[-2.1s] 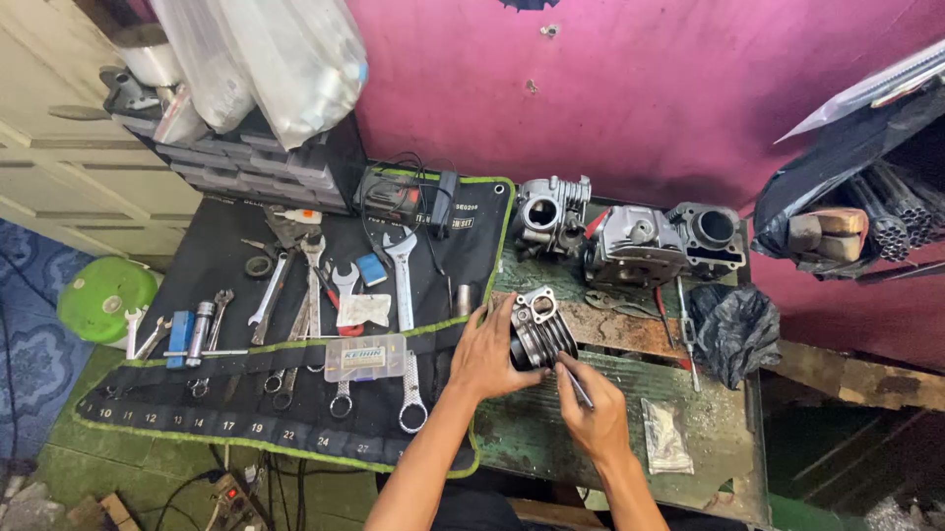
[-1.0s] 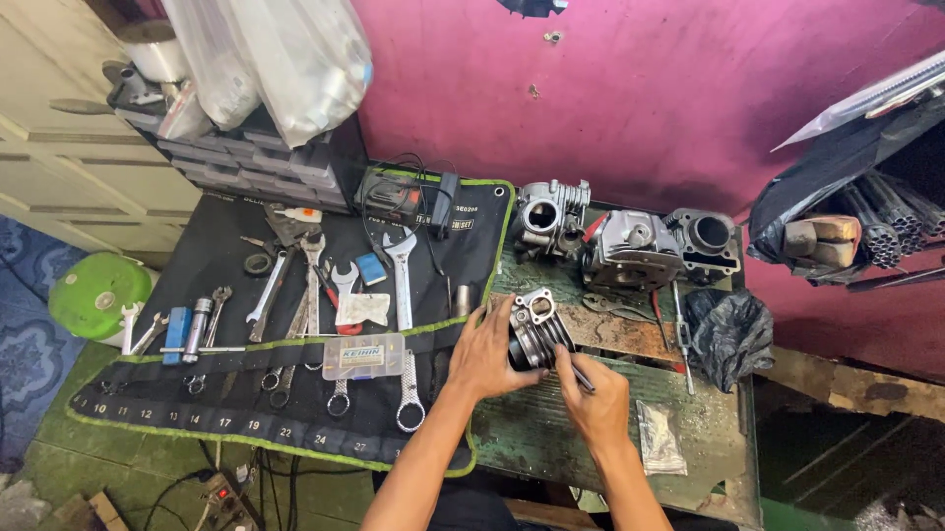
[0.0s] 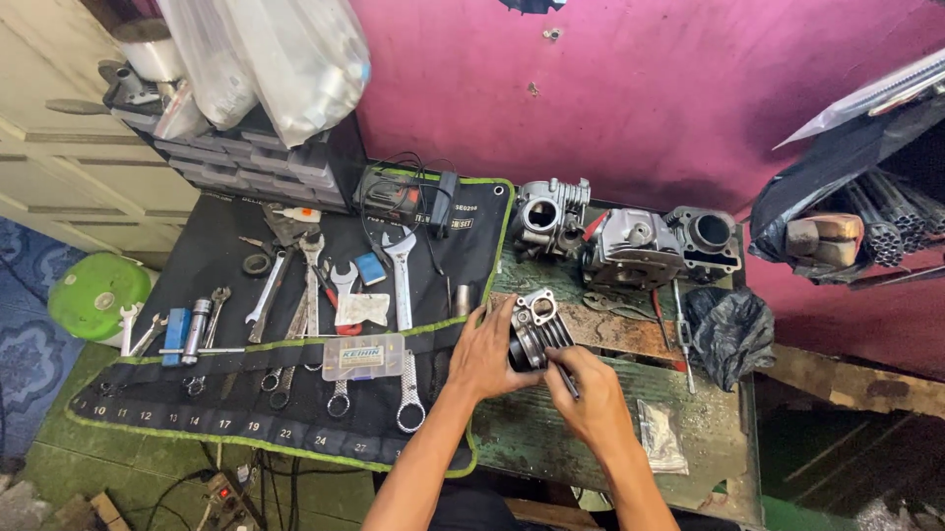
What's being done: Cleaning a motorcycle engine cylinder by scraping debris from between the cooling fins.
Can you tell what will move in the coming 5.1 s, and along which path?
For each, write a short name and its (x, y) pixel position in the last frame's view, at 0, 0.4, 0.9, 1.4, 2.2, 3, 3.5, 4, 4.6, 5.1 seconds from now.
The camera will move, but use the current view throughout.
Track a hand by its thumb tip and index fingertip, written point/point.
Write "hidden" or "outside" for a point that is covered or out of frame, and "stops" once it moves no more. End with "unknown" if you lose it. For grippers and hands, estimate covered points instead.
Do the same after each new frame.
thin metal scraper tool: (565, 379) (574, 389) (582, 375) (571, 385) (574, 381) (571, 384) (578, 388) (577, 382) (582, 355) (577, 371)
right hand: (550, 370)/(547, 355) (552, 378)/(554, 360) (563, 355)/(579, 384) (557, 376)/(549, 359) (555, 368)/(555, 354) (557, 374)/(554, 350) (568, 383)/(557, 361) (570, 380)/(554, 353) (562, 340)/(562, 345) (559, 362)/(555, 345)

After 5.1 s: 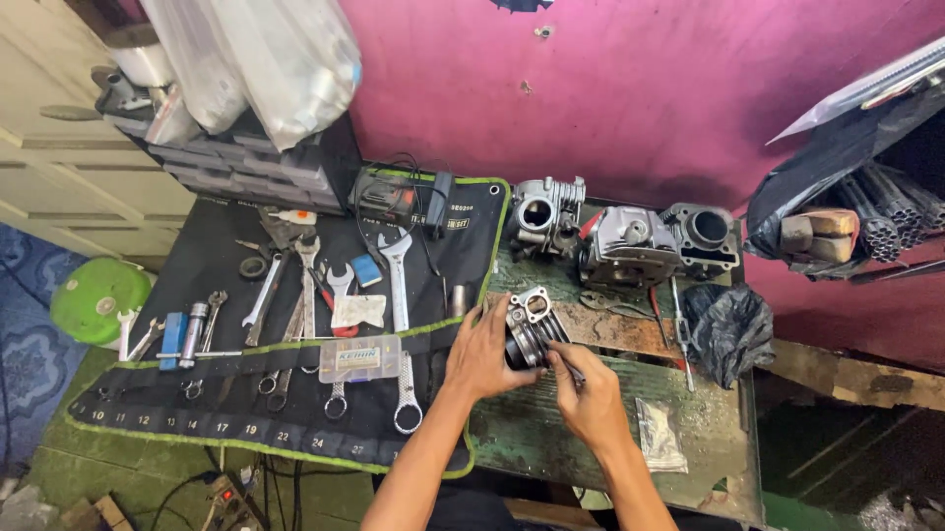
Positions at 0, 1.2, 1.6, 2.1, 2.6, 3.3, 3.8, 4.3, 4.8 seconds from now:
thin metal scraper tool: (571, 370) (575, 365) (570, 381) (589, 362) (572, 381) (572, 368) (564, 379) (566, 378) (569, 385)
right hand: (553, 361)/(549, 344) (552, 355)/(552, 345) (553, 371)/(545, 357) (566, 347)/(565, 360) (553, 373)/(545, 358) (552, 357)/(547, 341) (548, 370)/(541, 349) (548, 368)/(543, 348) (554, 379)/(548, 360)

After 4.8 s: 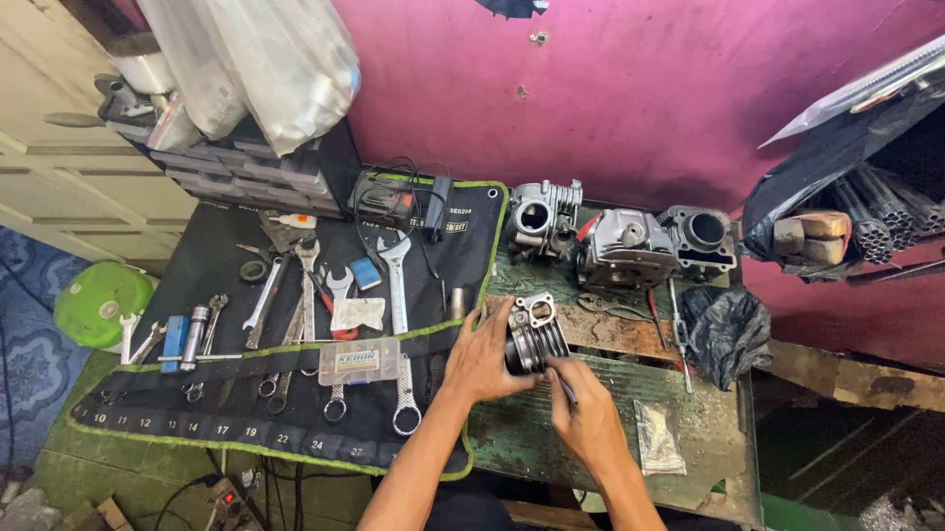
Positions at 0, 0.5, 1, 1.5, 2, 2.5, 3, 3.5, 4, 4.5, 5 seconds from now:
thin metal scraper tool: (565, 386) (557, 390) (561, 385) (568, 385) (567, 384) (569, 407) (578, 419) (571, 407) (566, 396) (571, 372) (553, 385)
right hand: (550, 380)/(545, 362) (543, 380)/(538, 356) (545, 376)/(540, 349) (551, 375)/(545, 352) (550, 371)/(544, 350) (553, 396)/(547, 380) (564, 401)/(555, 388) (554, 390)/(547, 373) (550, 383)/(547, 366) (550, 356)/(565, 380) (539, 372)/(541, 377)

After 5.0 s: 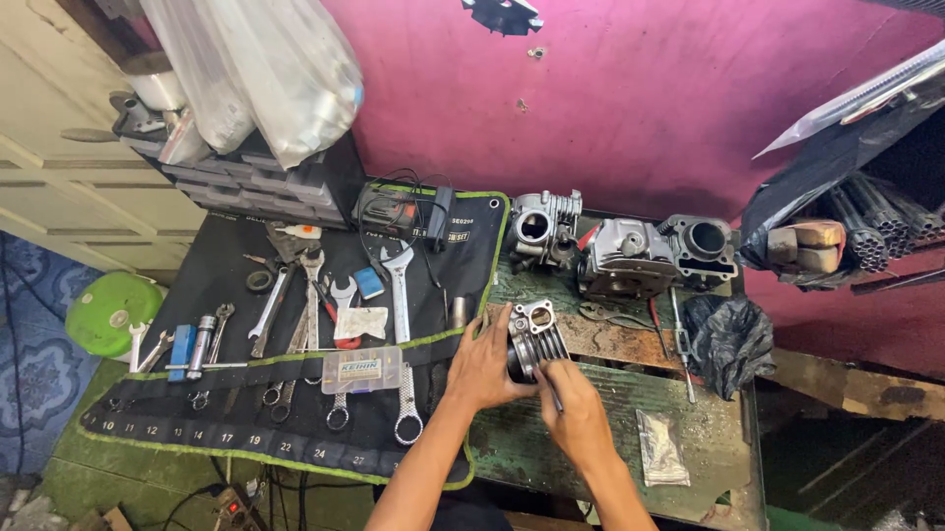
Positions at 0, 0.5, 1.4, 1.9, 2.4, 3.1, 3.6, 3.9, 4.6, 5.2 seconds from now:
thin metal scraper tool: (552, 392) (566, 396) (574, 379) (575, 389) (571, 388) (570, 372) (563, 381) (562, 389) (568, 382) (561, 388)
right hand: (538, 380)/(540, 384) (552, 390)/(544, 369) (554, 368)/(555, 366) (554, 365)/(560, 397) (558, 383)/(552, 363) (553, 362)/(555, 374) (548, 367)/(559, 388) (551, 384)/(545, 370) (548, 365)/(555, 376) (545, 374)/(551, 375)

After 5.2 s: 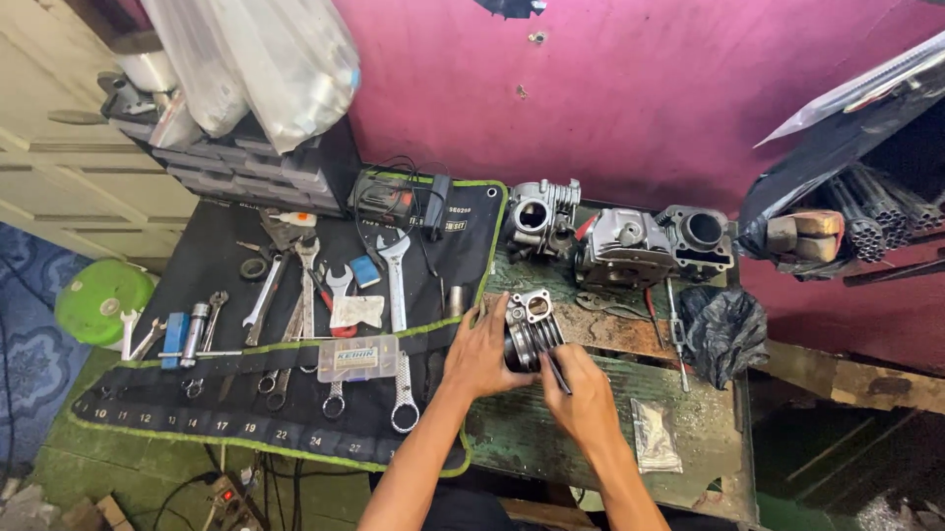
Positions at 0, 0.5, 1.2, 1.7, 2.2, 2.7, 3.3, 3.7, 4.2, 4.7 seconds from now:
thin metal scraper tool: (558, 376) (557, 369) (556, 390) (581, 374) (587, 366) (581, 368) (566, 378) (566, 374) (570, 356) (576, 367)
right hand: (542, 363)/(548, 363) (540, 359)/(548, 362) (546, 377)/(539, 367) (559, 364)/(559, 365) (564, 353)/(563, 361) (564, 344)/(580, 379) (549, 360)/(558, 374) (551, 363)/(548, 351) (556, 355)/(553, 338) (557, 347)/(572, 379)

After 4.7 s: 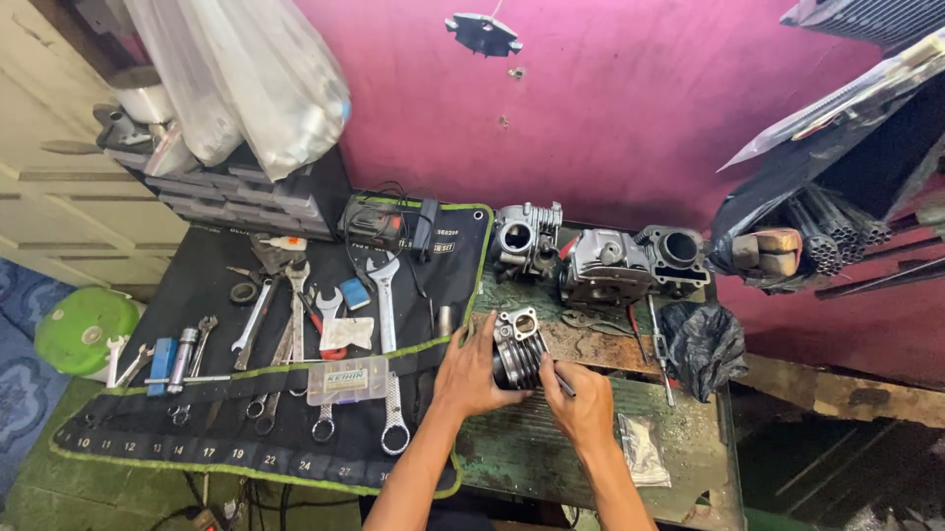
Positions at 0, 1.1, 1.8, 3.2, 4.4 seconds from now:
right hand: (545, 362)/(560, 394) (537, 374)/(539, 380) (539, 380)/(537, 376) (548, 378)/(545, 371) (555, 358)/(559, 360)

